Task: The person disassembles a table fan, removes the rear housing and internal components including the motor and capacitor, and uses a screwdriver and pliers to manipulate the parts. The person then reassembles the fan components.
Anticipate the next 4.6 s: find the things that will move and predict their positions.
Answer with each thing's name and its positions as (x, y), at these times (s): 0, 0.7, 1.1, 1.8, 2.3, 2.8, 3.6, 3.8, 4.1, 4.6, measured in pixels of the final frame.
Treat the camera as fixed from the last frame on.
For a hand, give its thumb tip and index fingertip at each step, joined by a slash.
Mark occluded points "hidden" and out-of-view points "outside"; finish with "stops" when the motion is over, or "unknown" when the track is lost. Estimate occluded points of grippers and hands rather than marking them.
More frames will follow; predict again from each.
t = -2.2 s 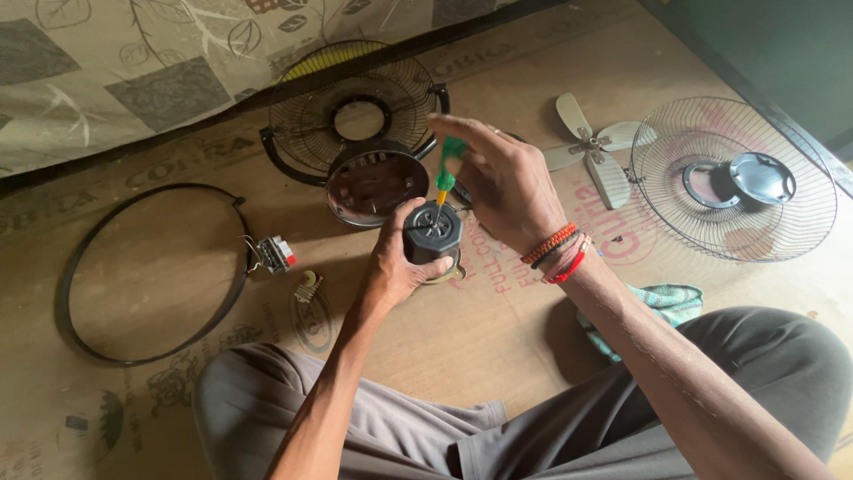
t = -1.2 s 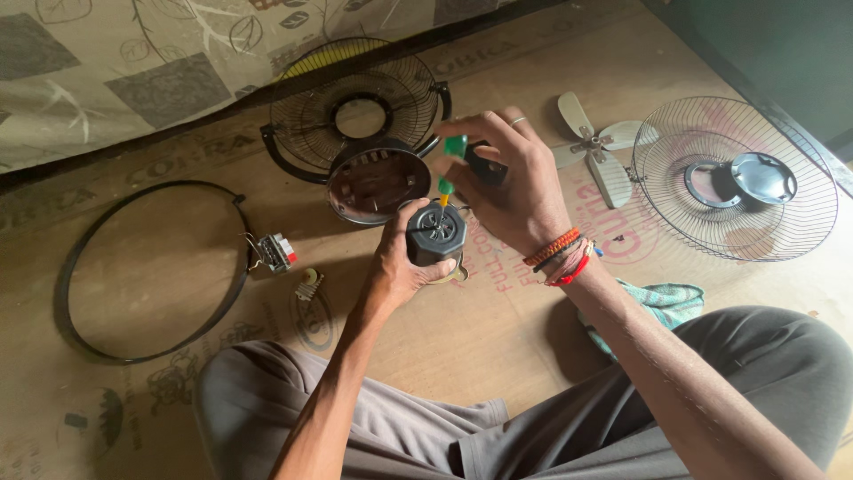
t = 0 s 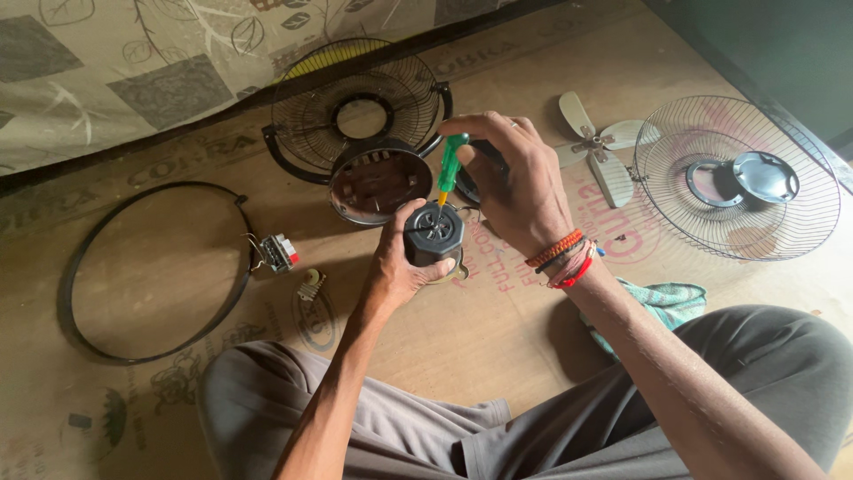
green-handled screwdriver: (448, 176) (449, 175) (450, 174) (450, 172) (450, 179) (484, 166) (504, 288) stops
left hand: (452, 266)/(419, 202) (453, 266)/(419, 200) (454, 266)/(420, 202) (453, 266)/(420, 202) (453, 267)/(419, 202) (455, 267)/(420, 201) (455, 266)/(420, 200) (457, 271)/(422, 203) (461, 274)/(426, 204) (457, 275)/(435, 207)
right hand: (460, 156)/(447, 125) (462, 151)/(459, 121) (461, 158)/(459, 127) (460, 157)/(457, 117) (457, 164)/(456, 129) (490, 154)/(502, 108) (448, 221)/(450, 210) (440, 231)/(438, 222) (451, 223)/(452, 218) (509, 251)/(505, 245)

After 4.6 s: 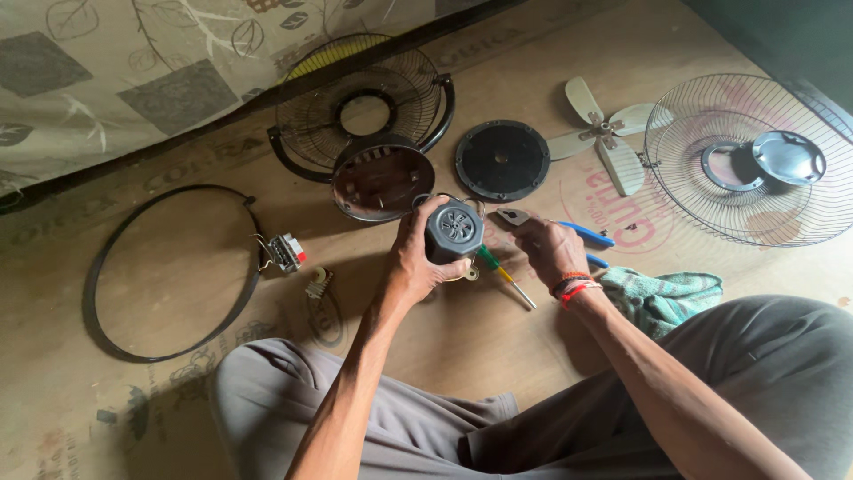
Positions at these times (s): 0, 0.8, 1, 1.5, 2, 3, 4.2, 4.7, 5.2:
black plastic motor housing: (453, 231) (468, 236) (467, 236) (474, 214) (491, 206) (493, 210) (516, 192) (541, 179) (545, 178)
metal fan motor with wires: hidden (489, 261) (494, 263) (477, 257) (492, 245) (496, 238) (502, 243) (504, 242) (585, 218)
left hand: (466, 266)/(441, 199) (472, 294)/(439, 198) (463, 291)/(437, 195) (440, 287)/(421, 207) (460, 284)/(433, 213) (468, 238)/(466, 223) (476, 223)/(466, 219) (474, 229)/(467, 223) (527, 177)/(526, 172)
right hand: (520, 240)/(516, 234) (460, 267)/(475, 197) (457, 269)/(471, 201) (475, 239)/(491, 174) (505, 193)/(508, 173) (522, 183)/(503, 197) (558, 170)/(530, 180) (593, 164)/(547, 167) (590, 160)/(546, 164)

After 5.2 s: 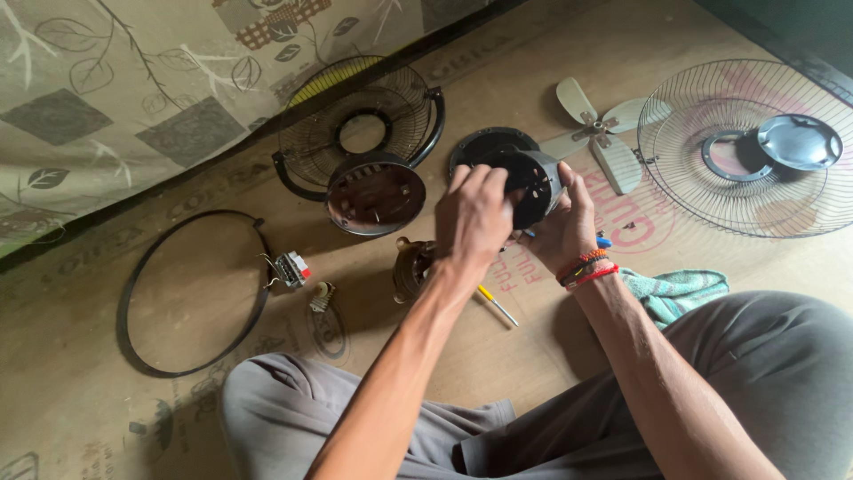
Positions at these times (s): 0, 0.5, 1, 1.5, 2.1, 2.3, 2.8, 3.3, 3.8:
black plastic motor housing: (528, 187) (533, 172) (519, 167) (517, 168) (520, 163) (503, 173) (510, 172) (513, 172) (536, 195)
left hand: (504, 189)/(503, 184) (497, 211)/(499, 213) (475, 215)/(465, 213) (479, 208)/(474, 189) (455, 222)/(458, 201) (456, 212)/(442, 190) (459, 208)/(460, 197) (466, 190)/(462, 181) (463, 207)/(461, 197)
right hand: (569, 166)/(528, 173) (584, 157)/(553, 156) (544, 170)/(548, 136) (549, 167)/(545, 139) (558, 162)/(549, 132) (533, 180)/(532, 139) (541, 172)/(539, 139) (557, 164)/(537, 159) (557, 187)/(564, 192)

